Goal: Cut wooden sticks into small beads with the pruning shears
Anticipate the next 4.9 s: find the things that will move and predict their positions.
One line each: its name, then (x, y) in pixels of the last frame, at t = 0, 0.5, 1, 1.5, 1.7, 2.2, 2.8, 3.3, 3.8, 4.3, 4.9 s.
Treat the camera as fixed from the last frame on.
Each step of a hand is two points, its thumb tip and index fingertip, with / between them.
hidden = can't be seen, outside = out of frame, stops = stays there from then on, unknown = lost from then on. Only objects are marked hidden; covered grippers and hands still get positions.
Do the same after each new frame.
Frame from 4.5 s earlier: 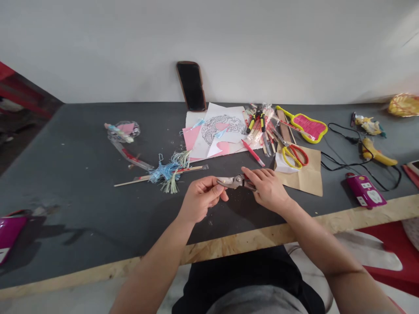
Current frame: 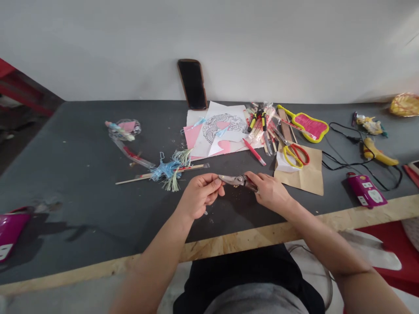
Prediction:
red-handled pruning shears: (241, 181) (255, 199) (250, 197) (269, 189) (271, 186) (288, 194) stops
thin wooden stick: (218, 179) (232, 190) (229, 192) (219, 184) (219, 187) (219, 191) (223, 186) (230, 192) (230, 194) (225, 180) (212, 174)
left hand: (227, 181)/(221, 187) (238, 191)/(231, 195) (234, 190)/(228, 193) (224, 186)/(223, 189) (225, 191)/(224, 189) (225, 195)/(221, 194) (228, 187)/(226, 187) (234, 195)/(232, 194) (236, 196)/(232, 197) (224, 183)/(221, 181) (214, 175)/(214, 174)
right hand: (258, 190)/(246, 176) (263, 210)/(262, 208) (261, 207)/(259, 205) (272, 200)/(265, 187) (273, 196)/(272, 179) (271, 178)/(267, 184) (239, 173)/(236, 175) (235, 189)/(234, 190) (236, 197)/(235, 195) (232, 182)/(232, 182) (241, 176)/(231, 174)

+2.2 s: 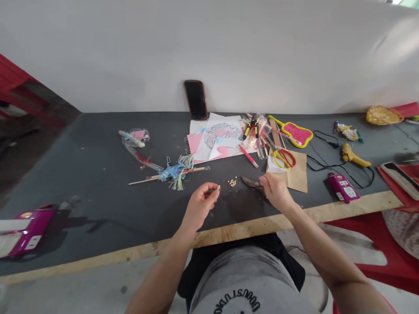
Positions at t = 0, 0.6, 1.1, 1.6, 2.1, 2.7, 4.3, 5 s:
thin wooden stick: (217, 188) (222, 184) (227, 188) (229, 190) (225, 180) (212, 174) (213, 177) (213, 190)
left hand: (223, 191)/(219, 191) (225, 184)/(223, 186) (230, 190)/(229, 190) (232, 191)/(228, 194) (222, 182)/(219, 181) (213, 175)/(214, 175) (214, 176)/(215, 176) (231, 194)/(215, 173)
right hand: (262, 177)/(259, 184) (235, 174)/(232, 176) (231, 185)/(230, 187) (232, 190)/(231, 191) (228, 181)/(228, 181) (237, 177)/(228, 175) (255, 192)/(256, 177) (232, 205)/(235, 167)

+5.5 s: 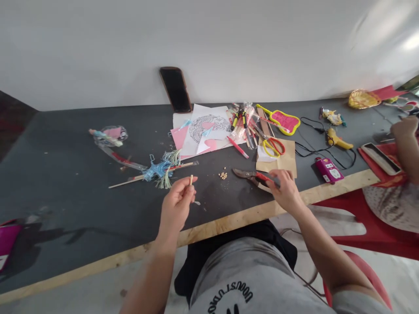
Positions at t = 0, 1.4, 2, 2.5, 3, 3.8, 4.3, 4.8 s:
thin wooden stick: hidden (219, 192) (218, 179) (215, 182) (211, 186) stops
small white paper square: (264, 155) (264, 155) (264, 155) (263, 142) (248, 156) (247, 152) (248, 156) (251, 164)
right hand: (268, 180)/(266, 177) (258, 194)/(255, 190) (268, 163)/(267, 159) (271, 141)/(268, 145) (251, 152)/(255, 151) (257, 144)/(255, 150) (251, 166)/(247, 156) (269, 150)/(271, 142)

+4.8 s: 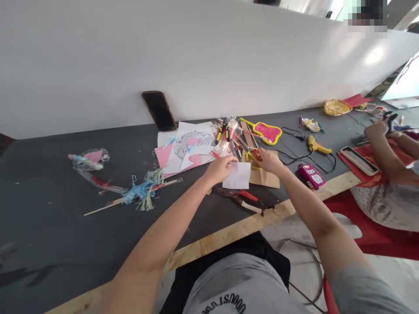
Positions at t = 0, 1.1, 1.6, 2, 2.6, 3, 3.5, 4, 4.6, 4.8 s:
red-handled pruning shears: (239, 197) (239, 197) (239, 197) (239, 197) (236, 194) (219, 174) (211, 173) (207, 181) stops
thin wooden stick: (186, 206) (186, 206) (186, 206) (186, 206) (198, 200) (176, 187) (164, 180) (167, 181) (172, 182) (172, 182)
small white paper square: (237, 176) (258, 160) (247, 154) (246, 158) stops
red and yellow scissors: (252, 154) (270, 147) (256, 159) stops
left hand: (228, 165)/(237, 162) (259, 181)/(258, 174) (253, 173)/(253, 169) (202, 170)/(204, 162) (199, 199)/(198, 197) (185, 178)/(184, 182) (177, 179)/(179, 181) (181, 180)/(183, 181) (186, 182)/(188, 185) (186, 184)/(188, 184)
right hand: (255, 161)/(256, 153) (268, 153)/(269, 149) (262, 165)/(259, 158) (259, 168)/(256, 161) (241, 201)/(242, 201) (219, 187)/(219, 179) (224, 184)/(215, 181) (223, 190)/(214, 187) (223, 188)/(215, 186) (223, 189)/(213, 181)

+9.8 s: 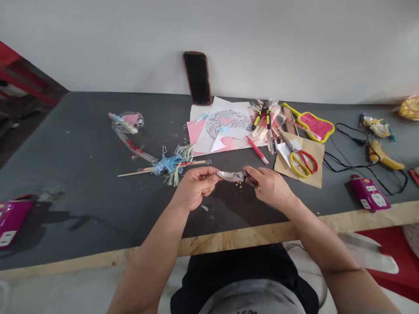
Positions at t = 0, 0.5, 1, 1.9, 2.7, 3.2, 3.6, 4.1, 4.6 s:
right hand: (258, 184)/(244, 170) (257, 184)/(243, 165) (259, 186)/(244, 174) (257, 183)/(244, 160) (255, 184)/(242, 162) (253, 184)/(242, 167) (255, 186)/(242, 170) (252, 185)/(240, 164) (254, 187)/(242, 171)

